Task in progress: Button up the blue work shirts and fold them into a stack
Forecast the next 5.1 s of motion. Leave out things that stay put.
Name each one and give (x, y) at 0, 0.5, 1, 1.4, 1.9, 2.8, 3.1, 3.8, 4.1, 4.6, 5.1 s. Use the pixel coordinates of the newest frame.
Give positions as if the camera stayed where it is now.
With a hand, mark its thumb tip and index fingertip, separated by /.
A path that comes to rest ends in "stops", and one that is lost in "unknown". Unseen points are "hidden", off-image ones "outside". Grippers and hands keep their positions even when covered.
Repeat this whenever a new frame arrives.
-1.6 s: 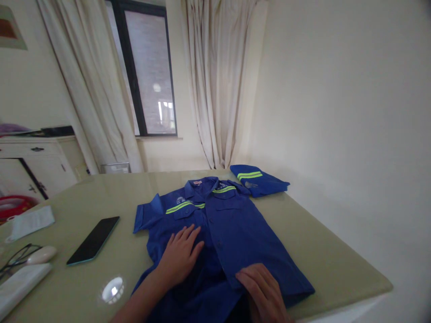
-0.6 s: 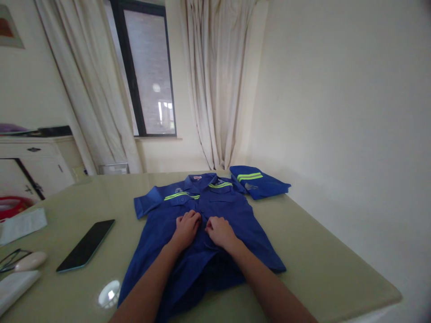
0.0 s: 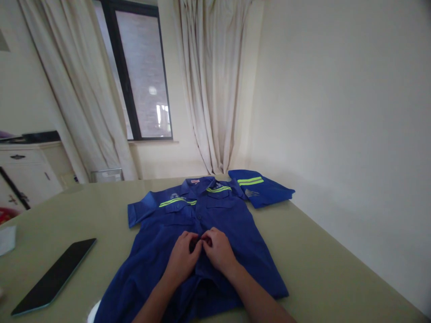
left hand: (198, 240)/(201, 239) (198, 233)/(198, 235) (198, 233)/(199, 235) (200, 233)/(203, 233) (200, 233)/(198, 240) (194, 227)/(198, 234) (197, 233)/(198, 225) (195, 228)/(196, 232) stops
right hand: (204, 241)/(200, 242) (203, 239)/(200, 238) (203, 239)/(203, 237) (202, 237)/(204, 243) (201, 239)/(198, 238) (203, 234)/(204, 232) (200, 233)/(197, 230) (198, 233)/(197, 236) (199, 228)/(197, 232) stops

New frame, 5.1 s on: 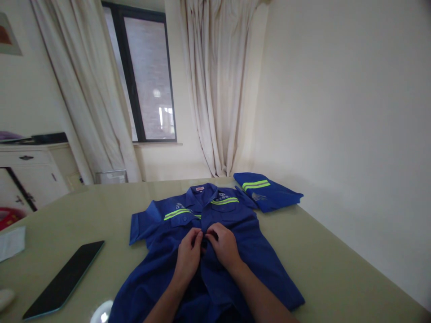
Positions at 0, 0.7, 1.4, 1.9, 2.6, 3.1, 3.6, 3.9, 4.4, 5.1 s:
unfolded blue short-sleeved work shirt: (205, 246) (197, 235) (196, 235) (198, 230) (201, 232) stops
left hand: (205, 231)/(206, 234) (192, 235)/(187, 218) (188, 253)/(192, 236) (193, 250)/(198, 247) (203, 258)/(209, 254) (202, 248)/(206, 250) (202, 250)/(205, 252) (202, 252)/(206, 253) (199, 248)/(203, 250) (204, 246)/(203, 253)
right hand: (208, 233)/(207, 236) (206, 307)/(202, 274) (202, 261)/(202, 253) (208, 235)/(208, 231) (208, 254)/(207, 254) (207, 246)/(210, 248) (206, 249)/(209, 248) (209, 247)/(211, 248) (206, 243)/(207, 251) (204, 252)/(205, 250)

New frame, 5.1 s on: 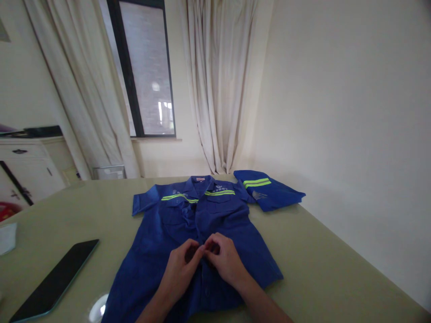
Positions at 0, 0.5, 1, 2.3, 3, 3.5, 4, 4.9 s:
unfolded blue short-sleeved work shirt: (201, 231) (201, 231) (201, 236) (203, 242) stops
left hand: (202, 246)/(202, 253) (203, 251)/(203, 240) (177, 239)/(178, 229) (195, 245)/(198, 239) (196, 239)/(196, 241) (195, 242)/(201, 240) (199, 242)/(201, 243) (195, 239)/(200, 241)
right hand: (203, 252)/(204, 251) (203, 245)/(207, 249) (219, 244)/(219, 239) (211, 236)/(207, 235) (205, 234)/(202, 236) (198, 240)/(202, 238) (203, 236)/(204, 240) (205, 239)/(201, 239)

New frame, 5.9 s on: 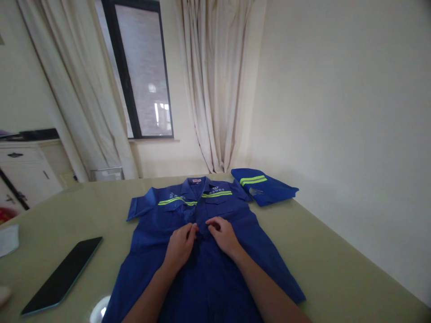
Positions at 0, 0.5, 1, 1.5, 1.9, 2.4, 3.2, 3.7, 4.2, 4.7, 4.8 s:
unfolded blue short-sleeved work shirt: (202, 236) (208, 248) (210, 251) (214, 248) (212, 250) (213, 250) (213, 250) (213, 251) (213, 255) (217, 283) (215, 284)
left hand: (195, 227)/(198, 231) (177, 255)/(175, 235) (188, 237)/(190, 236) (202, 224)/(203, 222) (204, 228)/(205, 227) (204, 226)/(207, 226) (205, 224)/(210, 223) (207, 226)/(208, 223) (191, 221)/(191, 216) (187, 264)/(192, 241) (186, 264)/(189, 245)
right hand: (211, 226)/(206, 224) (230, 243)/(232, 236) (208, 232)/(212, 226) (211, 224)/(209, 224) (211, 226)/(207, 224) (211, 225)/(209, 223) (210, 225)/(209, 225) (211, 224)/(212, 225) (219, 226)/(215, 215) (205, 229)/(212, 226) (207, 228)/(209, 226)

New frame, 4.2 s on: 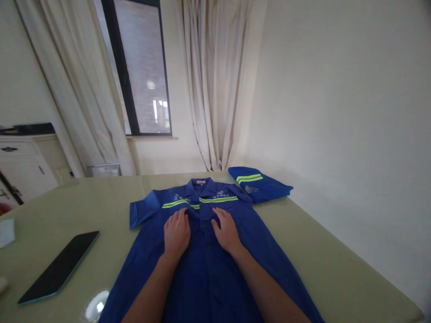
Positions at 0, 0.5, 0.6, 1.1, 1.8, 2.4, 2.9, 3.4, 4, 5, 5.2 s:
unfolded blue short-sleeved work shirt: (208, 248) (211, 274) (209, 275) (212, 267) stops
left hand: (187, 216)/(188, 211) (183, 256)/(187, 235) (182, 256)/(185, 238) (202, 221)/(202, 225) (205, 219)/(206, 221) (204, 224)/(204, 224) (203, 221)/(205, 219) (202, 220)/(207, 220) (206, 217)/(205, 221) stops
right hand: (214, 220)/(211, 211) (201, 223)/(208, 220) (203, 222)/(204, 221) (209, 215)/(210, 213) (212, 215)/(214, 208) (209, 221)/(208, 220) (206, 219)/(207, 219) (207, 217)/(206, 220) stops

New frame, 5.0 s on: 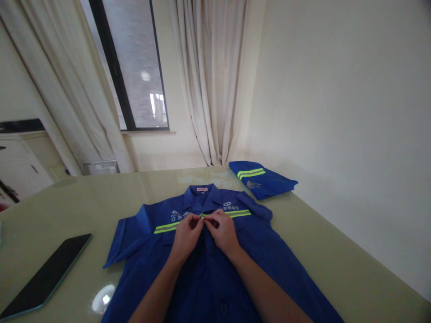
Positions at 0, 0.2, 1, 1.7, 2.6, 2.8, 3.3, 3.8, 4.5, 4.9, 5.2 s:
left hand: (205, 218)/(203, 221) (204, 218)/(203, 221) (203, 218)/(204, 219) (206, 219)/(206, 221) (207, 226)/(211, 223) (208, 224)/(211, 224) (207, 218)/(205, 209) unknown
right hand: (206, 221)/(202, 220) (206, 220)/(203, 220) (206, 220)/(204, 219) (207, 222)/(206, 219) (254, 201)/(259, 199) (255, 204)/(259, 200) (273, 202)/(285, 199) (228, 218)/(226, 206) (275, 208)/(282, 204) (271, 201)/(270, 193) (271, 201)/(274, 196)

